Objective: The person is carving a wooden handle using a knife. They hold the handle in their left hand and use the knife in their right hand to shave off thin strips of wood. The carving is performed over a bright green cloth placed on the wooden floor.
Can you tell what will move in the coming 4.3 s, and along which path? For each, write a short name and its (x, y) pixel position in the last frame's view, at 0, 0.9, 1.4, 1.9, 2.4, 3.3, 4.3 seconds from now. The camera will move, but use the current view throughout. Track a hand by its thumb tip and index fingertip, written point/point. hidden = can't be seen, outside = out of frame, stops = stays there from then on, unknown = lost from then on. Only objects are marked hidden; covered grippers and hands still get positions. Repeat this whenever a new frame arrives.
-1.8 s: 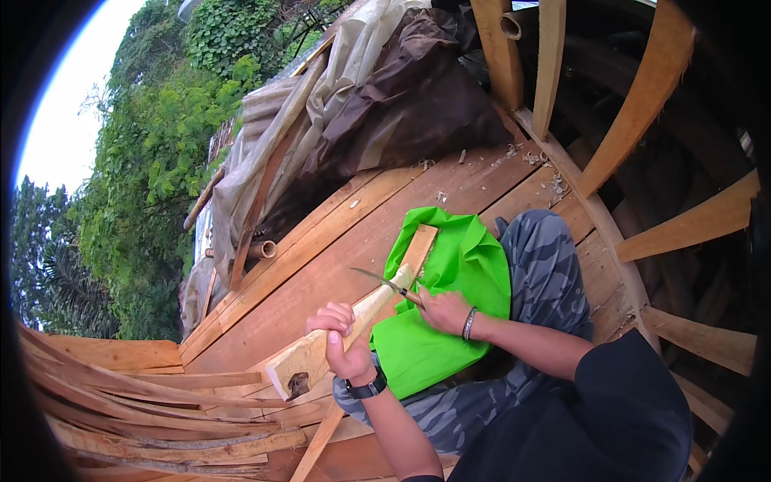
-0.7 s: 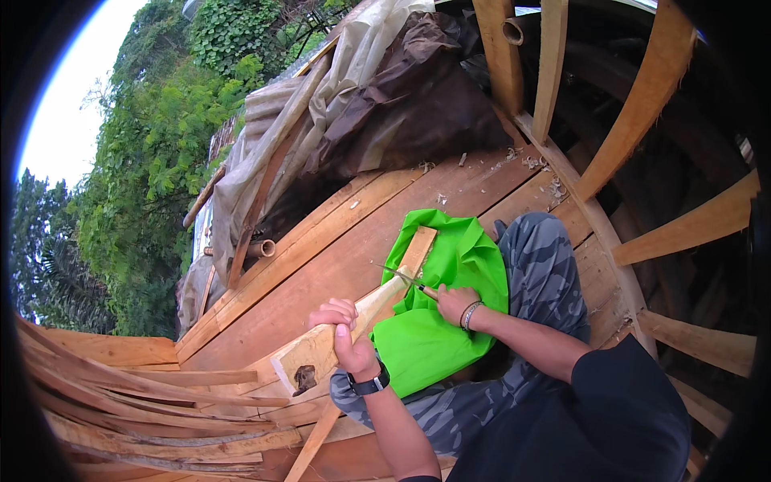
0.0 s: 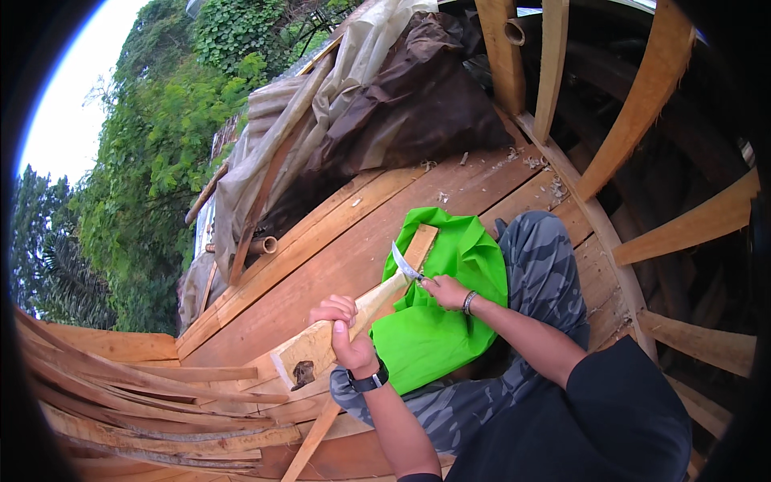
curved carving knife: (412, 274) (405, 282) (388, 293) (402, 289) (411, 282) (394, 295) (412, 281)
left hand: (344, 321)/(343, 319) (342, 336)/(346, 333) (354, 349)/(354, 343) (366, 368)/(363, 361) (357, 362)/(355, 357) (350, 358)/(349, 353) (360, 346)/(354, 341)
right hand: (424, 285)/(431, 285) (420, 305)/(427, 298) (417, 309)/(424, 303) (420, 311)/(431, 305) (424, 307)/(434, 300) (418, 315)/(427, 307) (428, 303)/(438, 297)

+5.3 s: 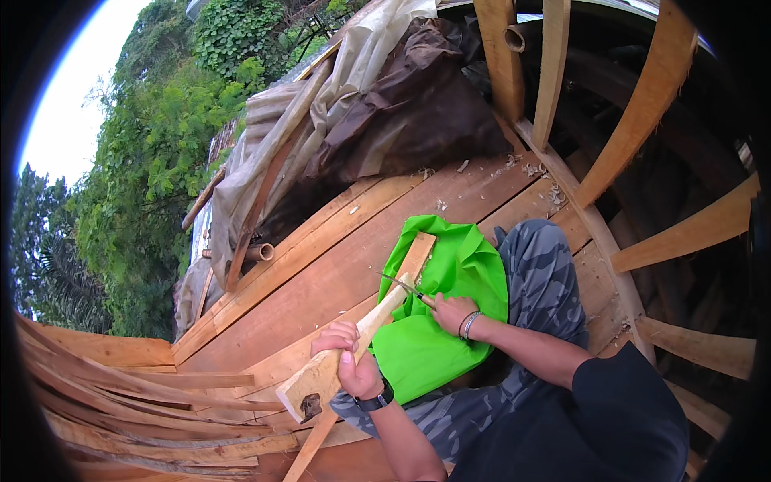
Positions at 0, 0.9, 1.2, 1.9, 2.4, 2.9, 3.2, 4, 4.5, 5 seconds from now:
carved wooden handle: (375, 319) (375, 312) (373, 315) (366, 318) (373, 326) (383, 326) (377, 323) (370, 325) (346, 315) (357, 311)
curved carving knife: (413, 290) (409, 282) (407, 283) (405, 278) (396, 257) (404, 257) (411, 260) (390, 265) (401, 292) (402, 292)
left hand: (351, 354)/(346, 346) (345, 337)/(346, 328) (350, 339)/(348, 331) (336, 348)/(336, 341) (351, 378)/(348, 369) (364, 388)/(363, 379) (339, 382)/(339, 374) (336, 387)/(336, 373) (287, 367)/(297, 359) (288, 369)/(296, 364)
right hand: (431, 314)/(440, 305) (417, 296)/(426, 300) (421, 298)/(430, 293) (411, 289)/(425, 297) (401, 279)/(408, 276) (401, 279)/(404, 280) (402, 280)/(407, 283) (400, 284)/(400, 278) (414, 298)/(422, 298) (407, 315)/(415, 313)

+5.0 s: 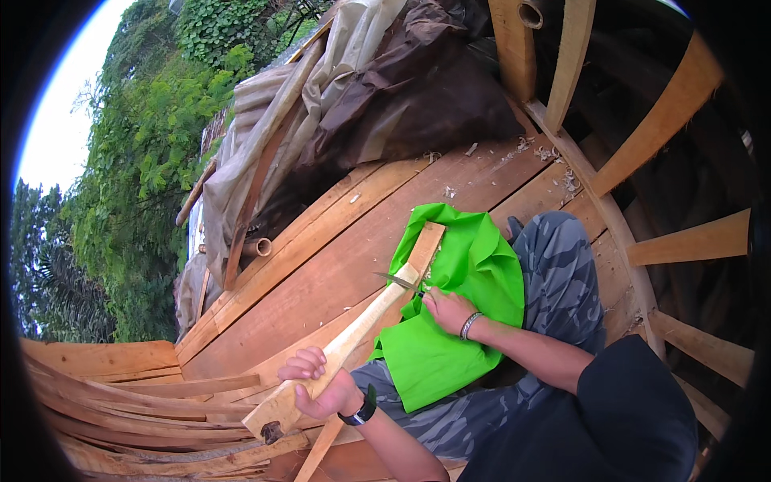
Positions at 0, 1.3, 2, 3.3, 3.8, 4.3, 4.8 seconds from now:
carved wooden handle: (367, 318) (387, 309) (378, 319) (390, 322) (390, 319) (386, 324) (383, 320)
curved carving knife: (412, 287) (416, 284) (397, 303) (417, 294) (395, 316) (424, 289) (420, 281)
left hand: (297, 387)/(305, 379) (311, 399)/(316, 394) (310, 391)/(317, 385) (329, 395)/(327, 389) (328, 387)/(328, 379) (323, 388)/(324, 380) (331, 380)/(332, 372)
right hand: (418, 312)/(427, 309) (413, 320)/(424, 314) (410, 318)/(427, 314) (418, 317)/(429, 315) (421, 322)/(432, 318) (430, 305)/(444, 307) (431, 294)/(444, 302)

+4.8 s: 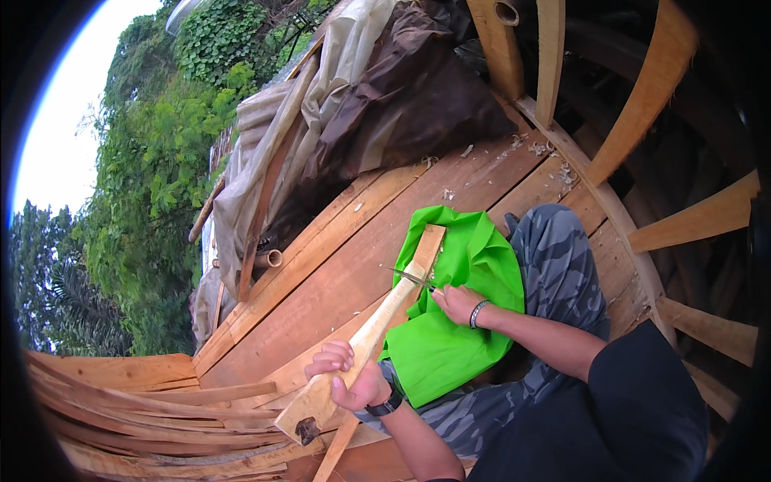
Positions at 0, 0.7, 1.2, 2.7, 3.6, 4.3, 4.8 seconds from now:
right hand: (434, 295)/(448, 302) (431, 296)/(447, 298) (421, 308)/(437, 306) (421, 301)/(434, 300) (430, 301)/(443, 300) (431, 297)/(449, 301) (423, 305)/(442, 311)

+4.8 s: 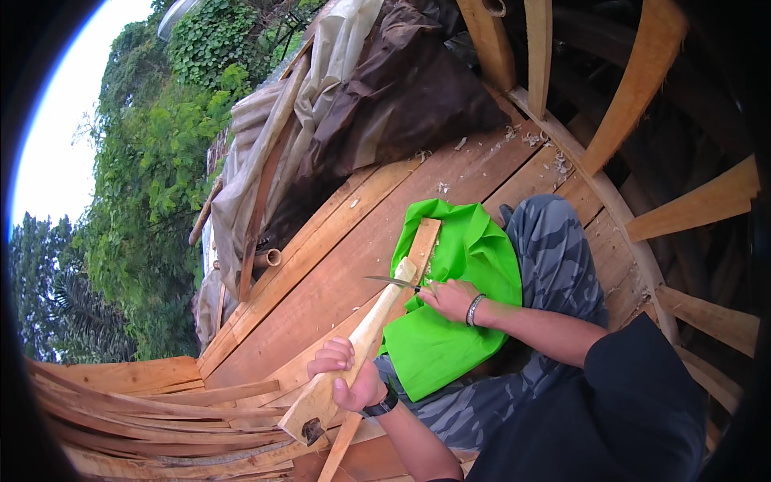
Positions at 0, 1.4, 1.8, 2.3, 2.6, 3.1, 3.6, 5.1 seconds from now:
curved carving knife: (407, 284) (396, 305) (423, 282) (399, 308) (399, 306) (429, 281) (421, 275) (428, 280)
right hand: (420, 299)/(439, 305) (415, 313)/(429, 316) (433, 294)/(448, 303) (421, 316)/(435, 315) (420, 313)/(438, 312) (432, 300)/(447, 305) (432, 287)/(444, 285) (438, 293)/(449, 289)

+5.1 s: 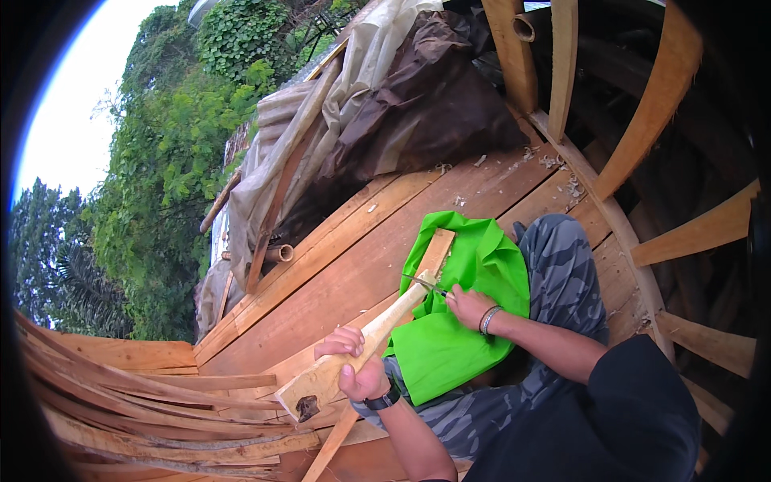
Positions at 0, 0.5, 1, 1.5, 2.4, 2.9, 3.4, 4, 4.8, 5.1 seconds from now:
carved wooden handle: (390, 317) (382, 324) (382, 318) (382, 325) (374, 325) (383, 319) (389, 322) (385, 316) stops
curved carving knife: (437, 289) (429, 282) (412, 300) (440, 286) (414, 298) (435, 280) (438, 283) (432, 285) (417, 295) (431, 284)
left hand: (346, 366)/(343, 350) (302, 395)/(313, 384) (288, 437)/(317, 387) (289, 420)/(324, 383) (285, 407)/(312, 384) (283, 400)/(311, 379) (297, 413)/(323, 390) (286, 405)/(311, 384) (287, 406)/(312, 383) (282, 400)/(309, 378)
right hand: (446, 302)/(457, 300) (438, 298)/(448, 296) (431, 308)/(442, 306) (449, 294)/(461, 301) (431, 308)/(445, 305) (441, 294)/(453, 298) (446, 293)/(457, 296) (435, 295)/(446, 298) (428, 304)/(441, 304) (434, 298)/(447, 299)

